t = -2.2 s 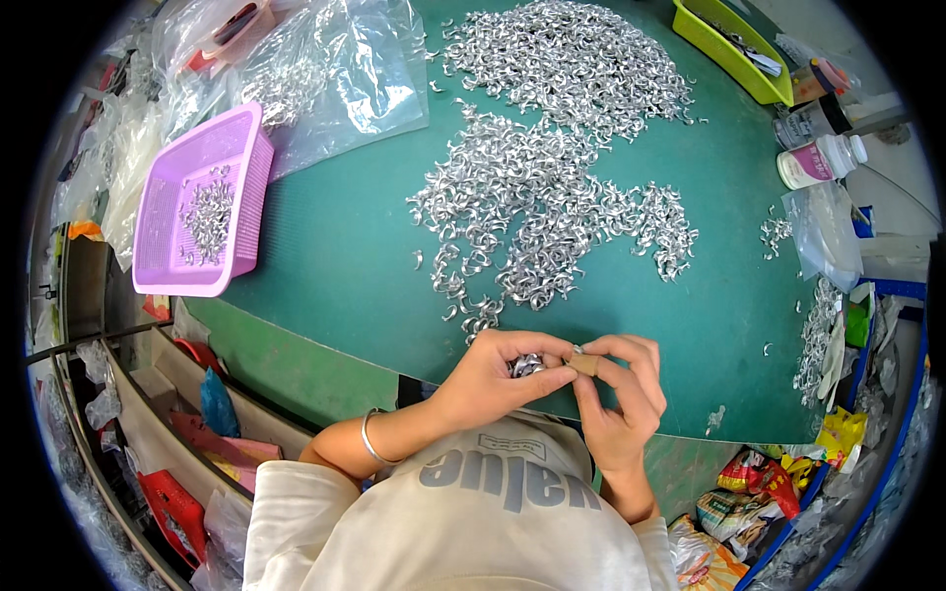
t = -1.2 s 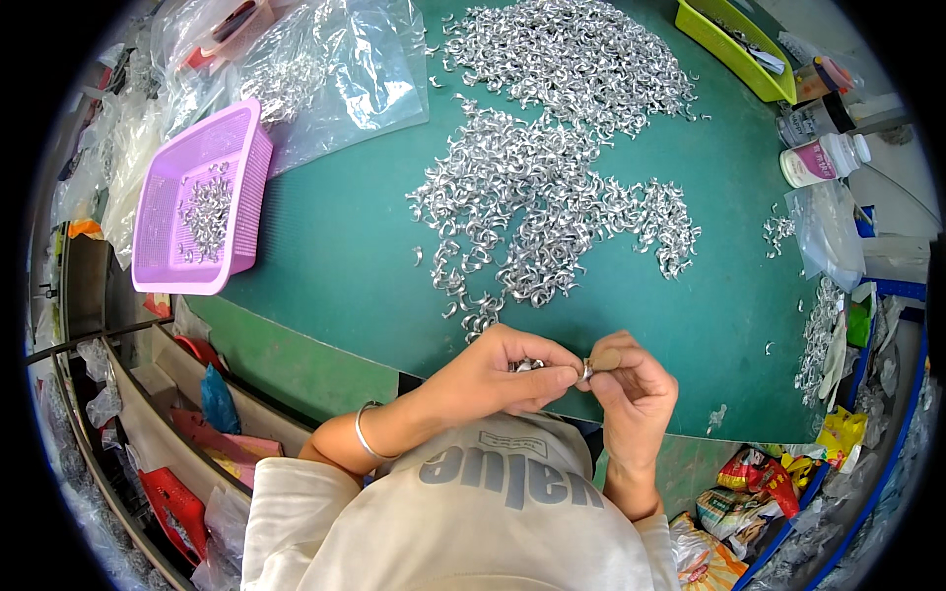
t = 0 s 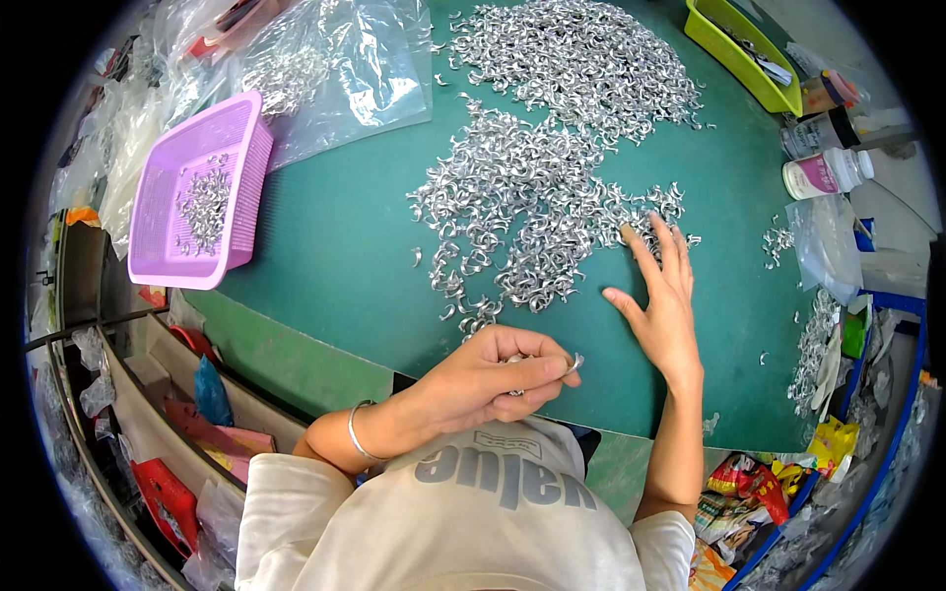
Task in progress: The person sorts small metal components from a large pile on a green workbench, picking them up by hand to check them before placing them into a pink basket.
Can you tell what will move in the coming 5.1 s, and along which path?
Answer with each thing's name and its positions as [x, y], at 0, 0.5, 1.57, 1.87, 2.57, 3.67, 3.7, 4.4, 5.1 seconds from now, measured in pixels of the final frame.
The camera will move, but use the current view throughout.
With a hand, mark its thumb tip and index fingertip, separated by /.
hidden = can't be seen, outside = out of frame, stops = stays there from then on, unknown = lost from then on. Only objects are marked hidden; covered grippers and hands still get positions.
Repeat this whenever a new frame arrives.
handful of small silver metal parts: [516, 375] [509, 373] [519, 384] hidden hidden [559, 357] [559, 359] [568, 362] [555, 324]
small curved silver metal part: [576, 362] [573, 375] [597, 377] hidden hidden hidden hidden hidden hidden
small cluster of silver metal parts: [659, 225] [631, 255] [625, 269] [625, 269] [620, 297] [634, 303] stops
small curved silver metal part: hidden hidden hidden hidden hidden [619, 375] [619, 375] [615, 380] [475, 275]
left hand: [558, 361]/[574, 382] [554, 379]/[575, 393] [570, 394]/[589, 401] [628, 117]/[626, 139] [630, 230]/[631, 258] [602, 377]/[608, 364] [602, 378]/[608, 364] [603, 374]/[613, 373] [596, 327]/[593, 338]
right hand: [613, 291]/[630, 232] [583, 341]/[587, 288] [596, 377]/[602, 350] [625, 321]/[624, 300] [619, 317]/[627, 300] [612, 387]/[636, 358] [613, 387]/[636, 359] [606, 386]/[628, 373] [651, 312]/[655, 302]

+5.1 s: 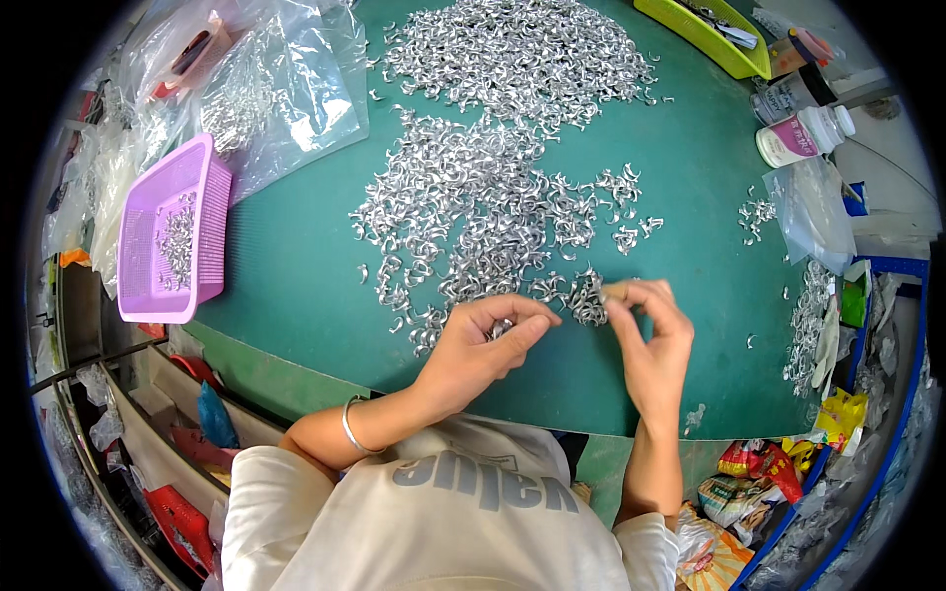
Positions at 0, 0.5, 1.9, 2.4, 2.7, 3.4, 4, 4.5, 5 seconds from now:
handful of small silver metal parts: [501, 328] [258, 270] [501, 363] [501, 368] [497, 370] [492, 379] [490, 394] [498, 378] [491, 363]
small curved silver metal part: [407, 288] [308, 227] hidden hidden hidden hidden hidden hidden hidden
small curved silver metal part: hidden hidden [568, 355] [582, 359] [571, 366] [558, 377] [556, 386] hidden hidden
left hand: [544, 328]/[545, 339] [287, 234]/[289, 230] [556, 372]/[559, 345] [556, 372]/[560, 342] [555, 375]/[556, 352] [550, 389]/[552, 367] [546, 399]/[560, 372] [531, 336]/[526, 379] [523, 330]/[525, 367]
right hand: [610, 305]/[613, 295] [642, 320]/[647, 300] [570, 359]/[582, 348] [568, 368]/[583, 343] [569, 370]/[579, 350] [565, 381]/[564, 360] [564, 387]/[582, 370] [568, 364]/[569, 355] [560, 292]/[566, 271]

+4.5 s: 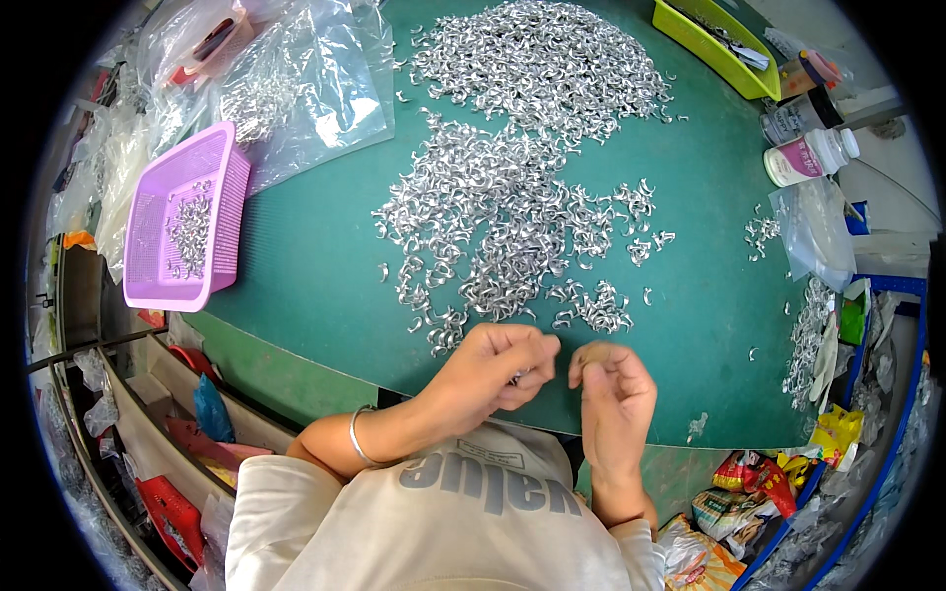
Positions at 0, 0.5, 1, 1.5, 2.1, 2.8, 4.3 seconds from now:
handful of small silver metal parts: [516, 380] [508, 366] [501, 353] [503, 357] [496, 354] [501, 356] [509, 397]
small curved silver metal part: hidden hidden hidden hidden hidden [584, 328] [561, 378]
left hand: [548, 341]/[543, 382] [539, 335]/[539, 371] [541, 338]/[541, 374] [546, 347]/[544, 380] [538, 345]/[536, 377] [548, 357]/[554, 330] [544, 371]/[549, 383]
right hand: [582, 368]/[583, 360] [574, 300]/[581, 280] [623, 295]/[622, 284] [596, 277]/[602, 268] [604, 277]/[611, 272] [579, 339]/[587, 322] [555, 388]/[569, 362]

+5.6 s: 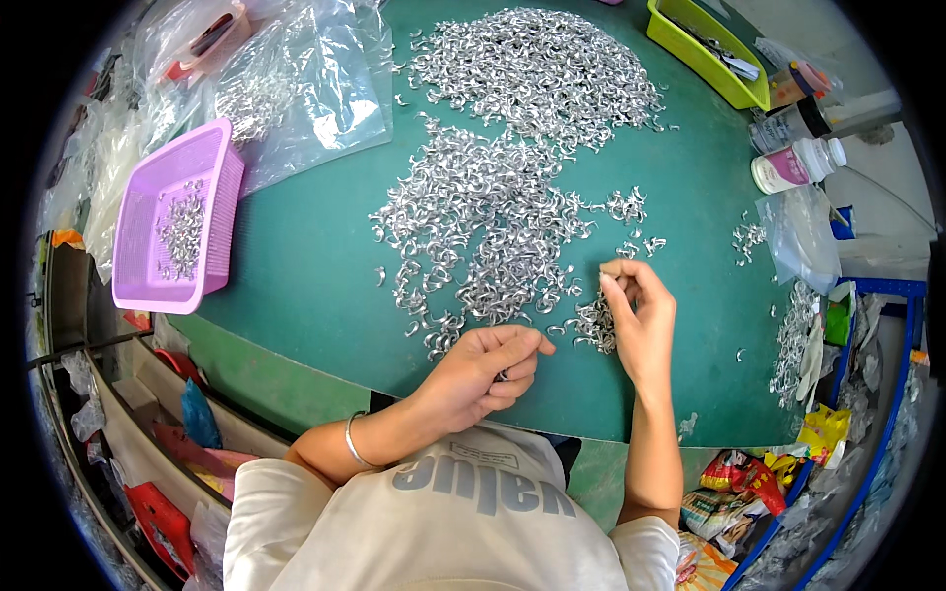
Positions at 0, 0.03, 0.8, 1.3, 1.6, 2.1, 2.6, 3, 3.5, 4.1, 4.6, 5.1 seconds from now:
handful of small silver metal parts: [501, 375] [500, 376] [494, 372] [495, 379] [506, 361] [514, 380] [527, 358] [517, 381] [513, 393] [515, 397] [515, 401] [521, 406]
small curved silver metal part: [603, 276] [599, 281] [562, 362] [563, 371] [559, 374] hidden hidden hidden hidden hidden hidden hidden
small curved silver metal part: hidden hidden hidden hidden [639, 297] [639, 297] [603, 364] [582, 379] [578, 391] [575, 384] [576, 385] [570, 394]
left hand: [530, 335]/[546, 350] [533, 338]/[547, 348] [549, 375]/[550, 354] [547, 380]/[552, 362] [549, 367]/[548, 375] [538, 354]/[538, 364] [563, 363]/[574, 367] [563, 389]/[564, 378] [565, 403]/[564, 387] [559, 364]/[564, 395] [558, 367]/[567, 400] [560, 375]/[564, 407]
right hand: [601, 281]/[604, 270] [599, 289]/[600, 279] [575, 363]/[574, 348] [576, 366]/[576, 358] [564, 373]/[569, 365] [644, 306]/[653, 290] [613, 361]/[611, 352] [582, 381]/[590, 367] [584, 389]/[587, 374] [587, 376]/[591, 364] [593, 376]/[588, 357] [578, 389]/[586, 367]

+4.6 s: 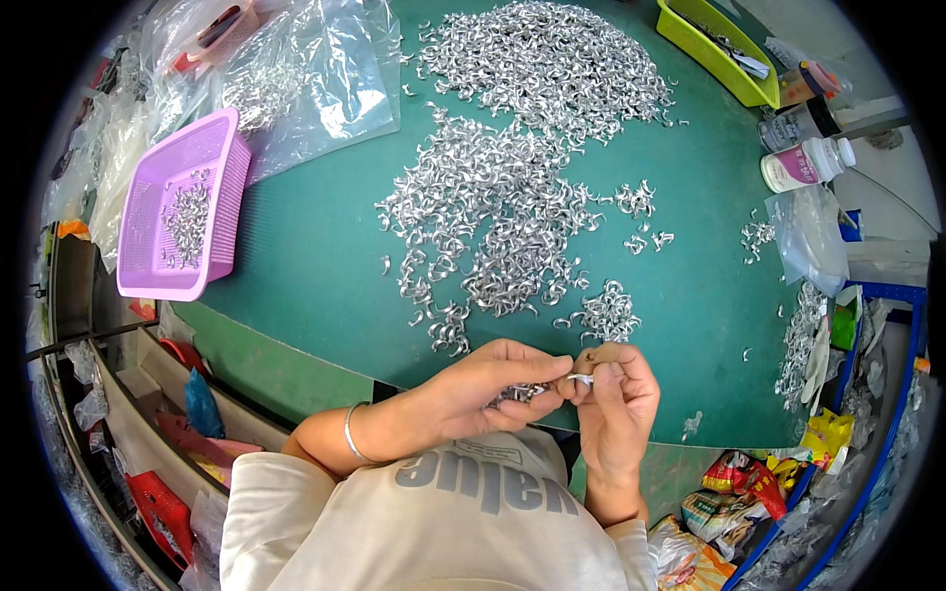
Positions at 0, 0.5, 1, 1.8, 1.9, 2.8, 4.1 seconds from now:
handful of small silver metal parts: [519, 393] [525, 398] [520, 367] [498, 334] [499, 342] [583, 442] hidden
small curved silver metal part: hidden hidden hidden [644, 243] [641, 242] [649, 430] hidden
small curved silver metal part: hidden hidden hidden hidden hidden [685, 322] [639, 273]
left hand: [563, 360]/[571, 394] [565, 368]/[569, 400] [544, 345]/[544, 361] [529, 289]/[527, 335] [535, 301]/[537, 340] [636, 442]/[639, 425] [523, 327]/[537, 322]
right hand: [598, 370]/[593, 350] [583, 382]/[591, 360] [642, 238]/[666, 200] [648, 252]/[659, 236] [638, 250]/[648, 237] [652, 427]/[661, 410] [642, 283]/[650, 270]

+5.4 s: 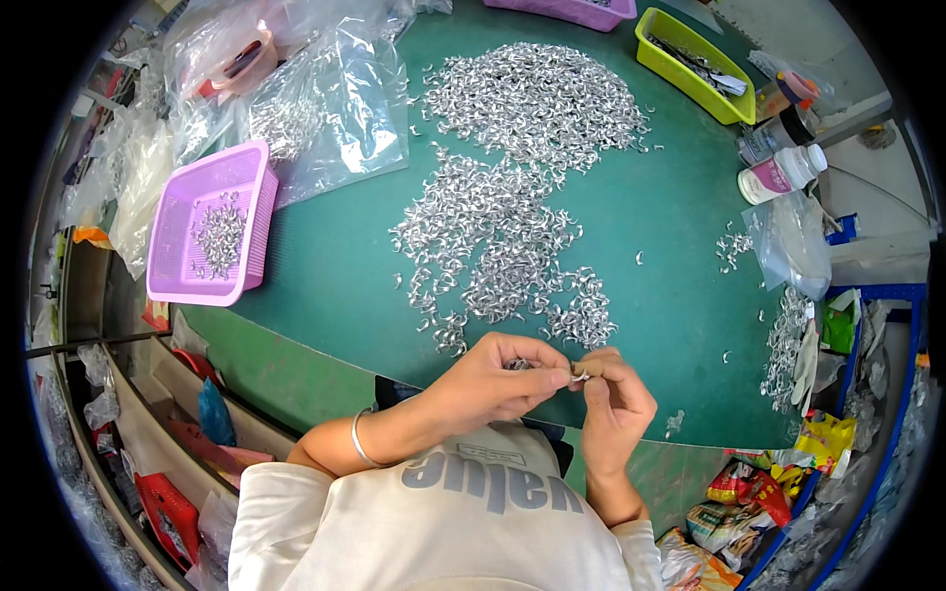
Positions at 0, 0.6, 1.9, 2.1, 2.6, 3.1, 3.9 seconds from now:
handful of small silver metal parts: [517, 365] [503, 373] [516, 350] [513, 359] [509, 367] [376, 282] [423, 304]
small curved silver metal part: [578, 377] [526, 353] hidden hidden hidden hidden hidden
small curved silver metal part: hidden hidden [570, 349] [575, 361] [572, 378] [429, 265] hidden
left hand: [562, 374]/[570, 382] [521, 356]/[532, 372] [560, 356]/[565, 342] [557, 367]/[562, 353] [555, 384]/[563, 371] [414, 268]/[418, 262] [422, 255]/[444, 262]
right hand: [578, 377]/[579, 369] [564, 349]/[590, 306] [573, 357]/[589, 335] [573, 365]/[591, 350] [570, 386]/[591, 373] [588, 363]/[607, 333] [585, 319]/[594, 303]

